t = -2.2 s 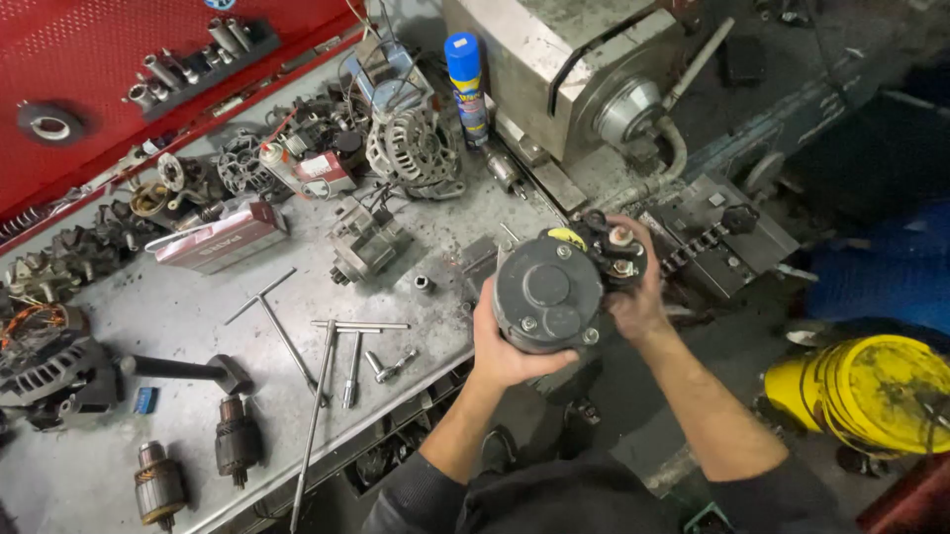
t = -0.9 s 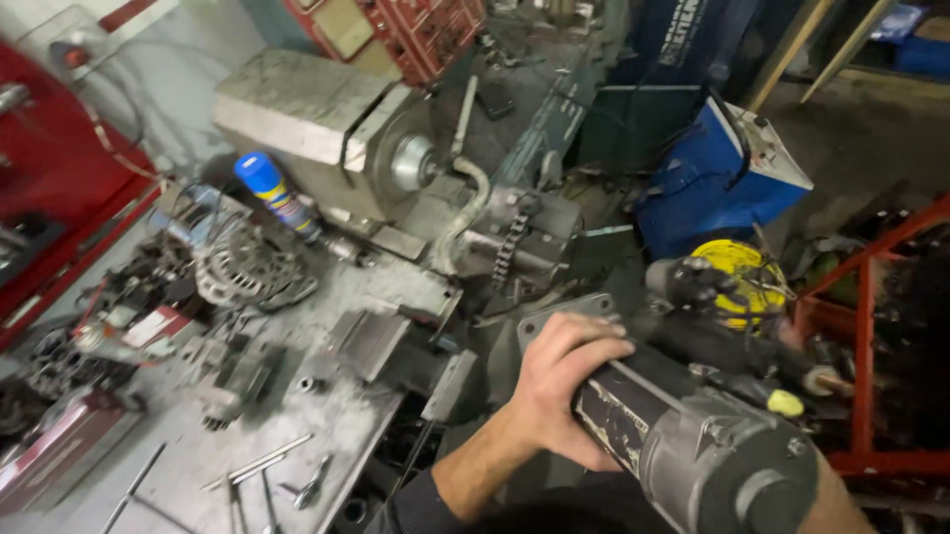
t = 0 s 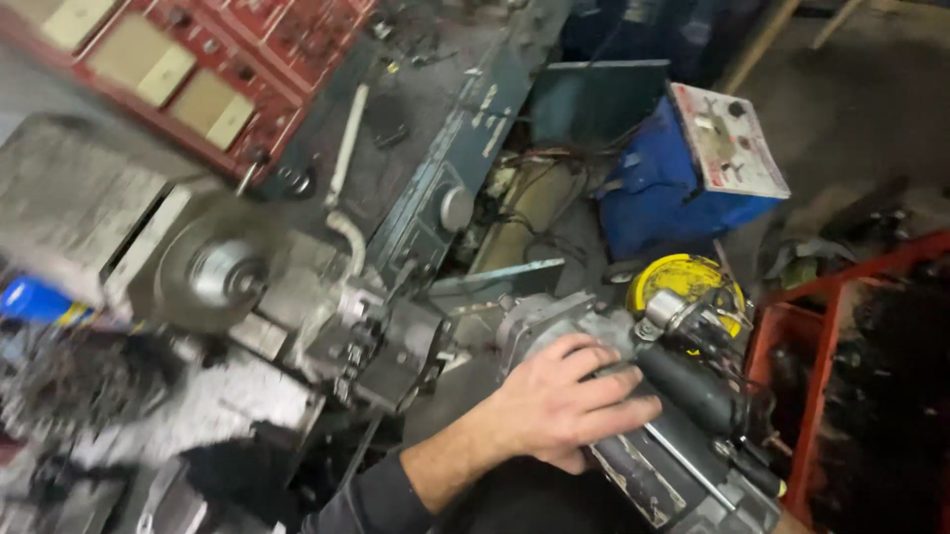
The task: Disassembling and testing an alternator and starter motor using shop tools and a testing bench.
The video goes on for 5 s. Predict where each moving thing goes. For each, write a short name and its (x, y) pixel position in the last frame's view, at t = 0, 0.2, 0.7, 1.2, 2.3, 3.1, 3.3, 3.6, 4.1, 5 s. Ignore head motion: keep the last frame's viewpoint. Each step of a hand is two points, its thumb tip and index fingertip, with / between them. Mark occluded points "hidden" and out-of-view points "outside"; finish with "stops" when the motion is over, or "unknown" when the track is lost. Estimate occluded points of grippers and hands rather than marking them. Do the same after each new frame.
black and grey starter motor: (653, 415) (676, 375) (719, 270) (647, 243) (546, 267) (583, 98) (618, 75) (624, 15) outside outside
left hand: (573, 457)/(655, 410) (591, 418)/(674, 371) (679, 304)/(679, 218) (633, 312)/(567, 233) (544, 330)/(522, 255) (593, 125)/(549, 104) (609, 76)/(579, 31) (605, 27)/outside outside (549, 4)/outside
right hand: (676, 285)/(641, 282) (690, 260)/(641, 265) (735, 193)/(682, 225) (685, 139)/(633, 185) (609, 200)/(580, 198) (631, 53)/(601, 93) (655, 52)/(629, 90) (692, 4)/(654, 15) outside outside

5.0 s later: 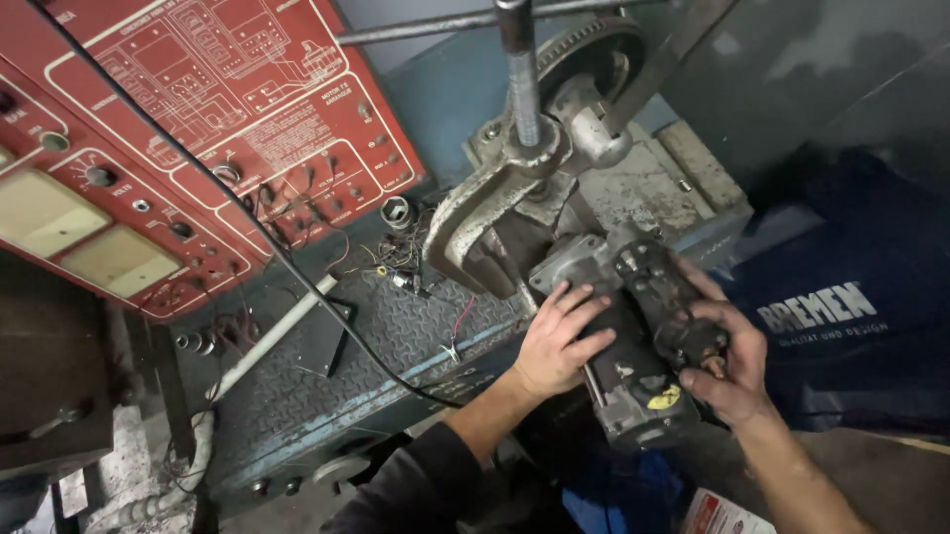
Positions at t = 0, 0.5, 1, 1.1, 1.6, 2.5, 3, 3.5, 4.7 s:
black and grey starter motor: (635, 329) (627, 316) (608, 317) (612, 313) (593, 297) (581, 286) (581, 285) (583, 288) (561, 302)
threaded clamp screw with T-handle: (521, 71) (521, 71) (521, 71) (521, 71) (521, 71) (521, 71) (521, 71) (521, 71) (524, 34)
left hand: (597, 356)/(610, 334) (590, 335)/(604, 302) (544, 363)/(618, 366) (598, 377)/(634, 375) (626, 380)/(626, 347) (603, 351)/(607, 323) (603, 338)/(608, 318) (524, 290)/(505, 274) (581, 129)/(512, 25)
right hand: (685, 371)/(680, 314) (673, 347)/(684, 298) (655, 344)/(665, 303) (657, 347)/(665, 303) (645, 347)/(655, 309) (614, 338)/(628, 288) (618, 328)/(629, 276) (625, 324)/(630, 254) unknown

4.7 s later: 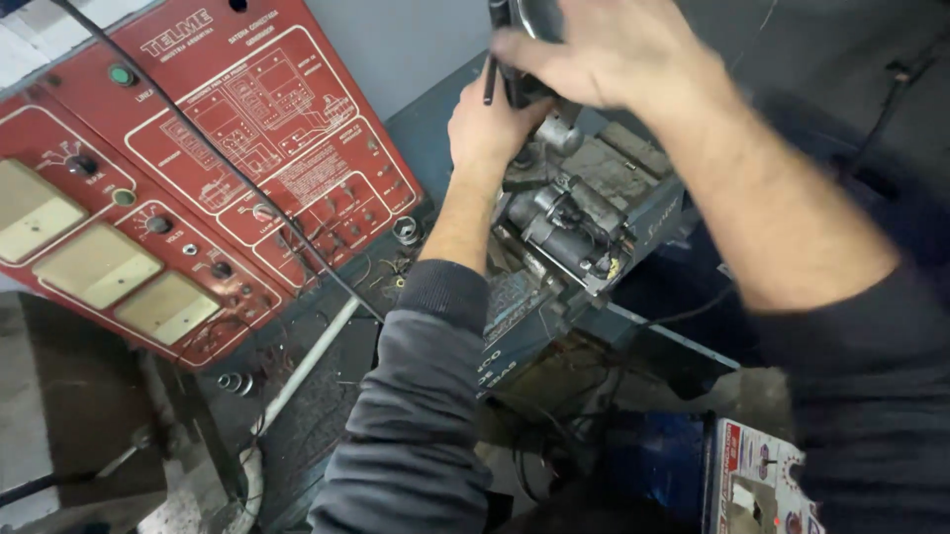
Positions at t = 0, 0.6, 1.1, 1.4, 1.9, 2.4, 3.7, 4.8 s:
threaded clamp screw with T-handle: (508, 52) (515, 56) (528, 34) (529, 36) (526, 34) (523, 39) (529, 51) (519, 50)
left hand: (556, 102)/(500, 47) (536, 97)/(527, 54) (549, 57)/(529, 15) (555, 54)/(533, 21) (534, 76)/(526, 20) (551, 81)/(524, 44) (546, 73)/(526, 35) (552, 69)/(505, 68)

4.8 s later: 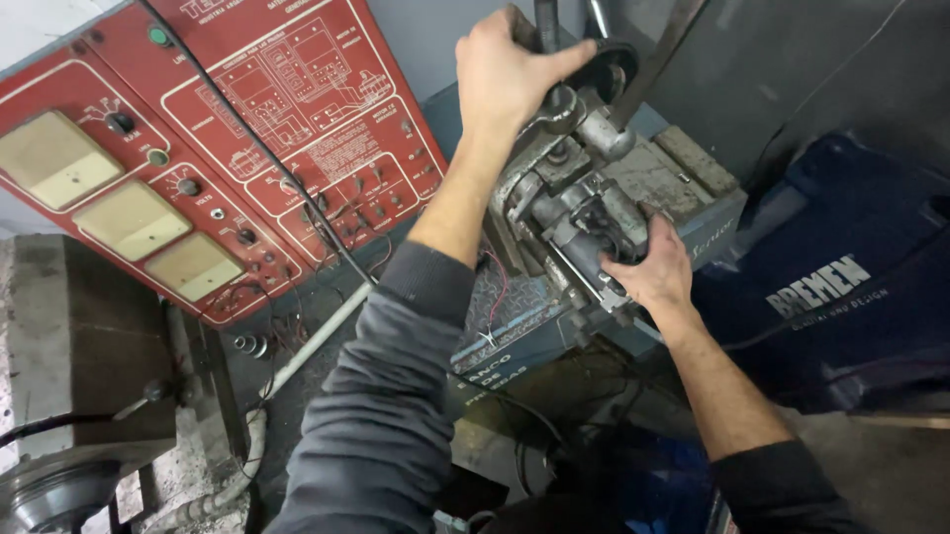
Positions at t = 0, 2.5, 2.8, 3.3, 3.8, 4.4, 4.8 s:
threaded clamp screw with T-handle: (548, 27) (552, 37) (552, 34) (553, 30) (545, 30) (536, 31) (557, 49)
left hand: (583, 54)/(531, 46) (568, 95)/(466, 50) unknown

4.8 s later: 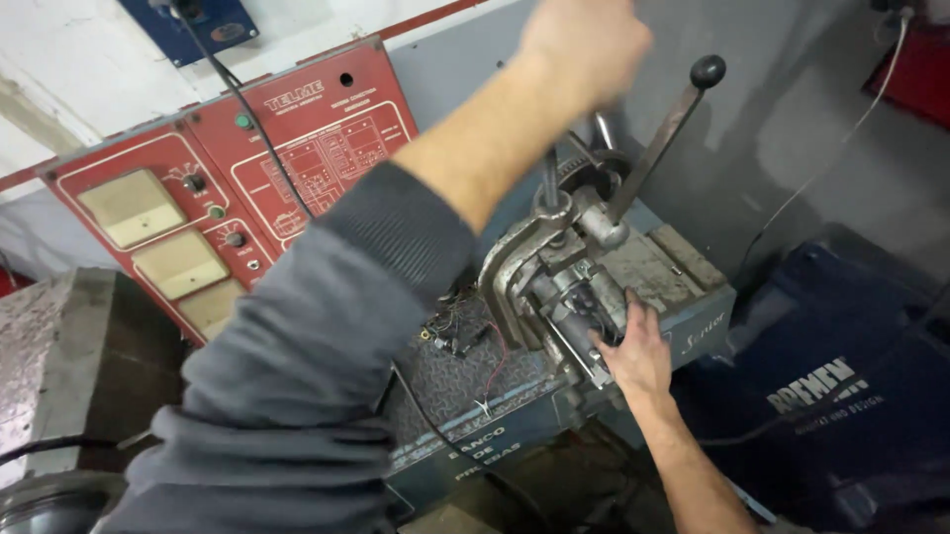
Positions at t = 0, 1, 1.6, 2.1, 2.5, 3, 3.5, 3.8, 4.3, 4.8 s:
black and grey starter motor: (582, 314) (584, 311) (583, 313) (593, 309) (588, 310) (589, 309) (592, 303) (598, 305) (586, 296) (585, 295)
threaded clamp screw with T-handle: (549, 166) (545, 146) (565, 182) (556, 139) (568, 163) (549, 148) (544, 145) (558, 156) (555, 165) (569, 174)
curved cast metal clamp arm: (512, 249) (512, 249) (512, 249) (512, 249) (512, 249) (512, 249) (512, 249) (522, 233) (520, 235) (530, 241)
left hand: (615, 69)/(608, 61) (601, 87)/(567, 60) (620, 155)/(651, 113) (550, 122)/(504, 98) (638, 105)/(680, 76) (555, 170)/(526, 96) (532, 250)/(479, 193) (545, 253)/(517, 221) (542, 264)/(516, 219) (534, 273)/(524, 224)
right hand: (591, 333)/(632, 287) (596, 333)/(635, 288) (596, 336)/(638, 291) (601, 331)/(642, 286) (602, 334)/(643, 288) (602, 332)/(641, 288) (586, 340)/(629, 284) (600, 330)/(634, 290) (592, 314)/(624, 276) (587, 312)/(620, 274)

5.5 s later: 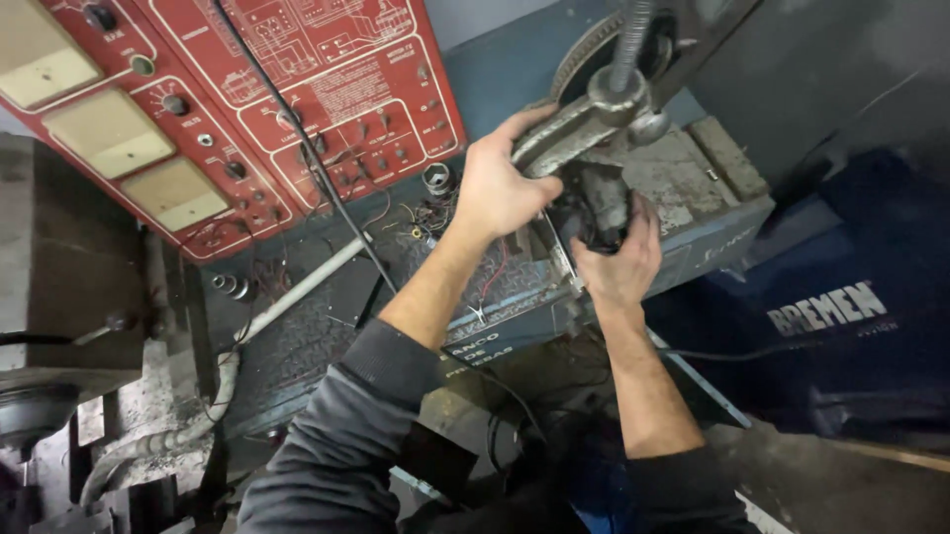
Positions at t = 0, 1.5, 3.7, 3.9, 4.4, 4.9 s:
black and grey starter motor: (594, 208) (594, 203) (587, 223) (587, 223) (596, 223) (587, 226)
threaded clamp screw with T-handle: (631, 39) (622, 21) hidden (612, 60) (612, 60) hidden
curved cast metal clamp arm: (560, 136) (554, 132) (578, 142) (585, 134) (589, 130) (594, 129)
left hand: (553, 178)/(554, 104) (544, 174)/(545, 105) (587, 153)/(590, 66) (590, 162)/(586, 66) (589, 169)/(587, 73) (583, 163)/(581, 91)

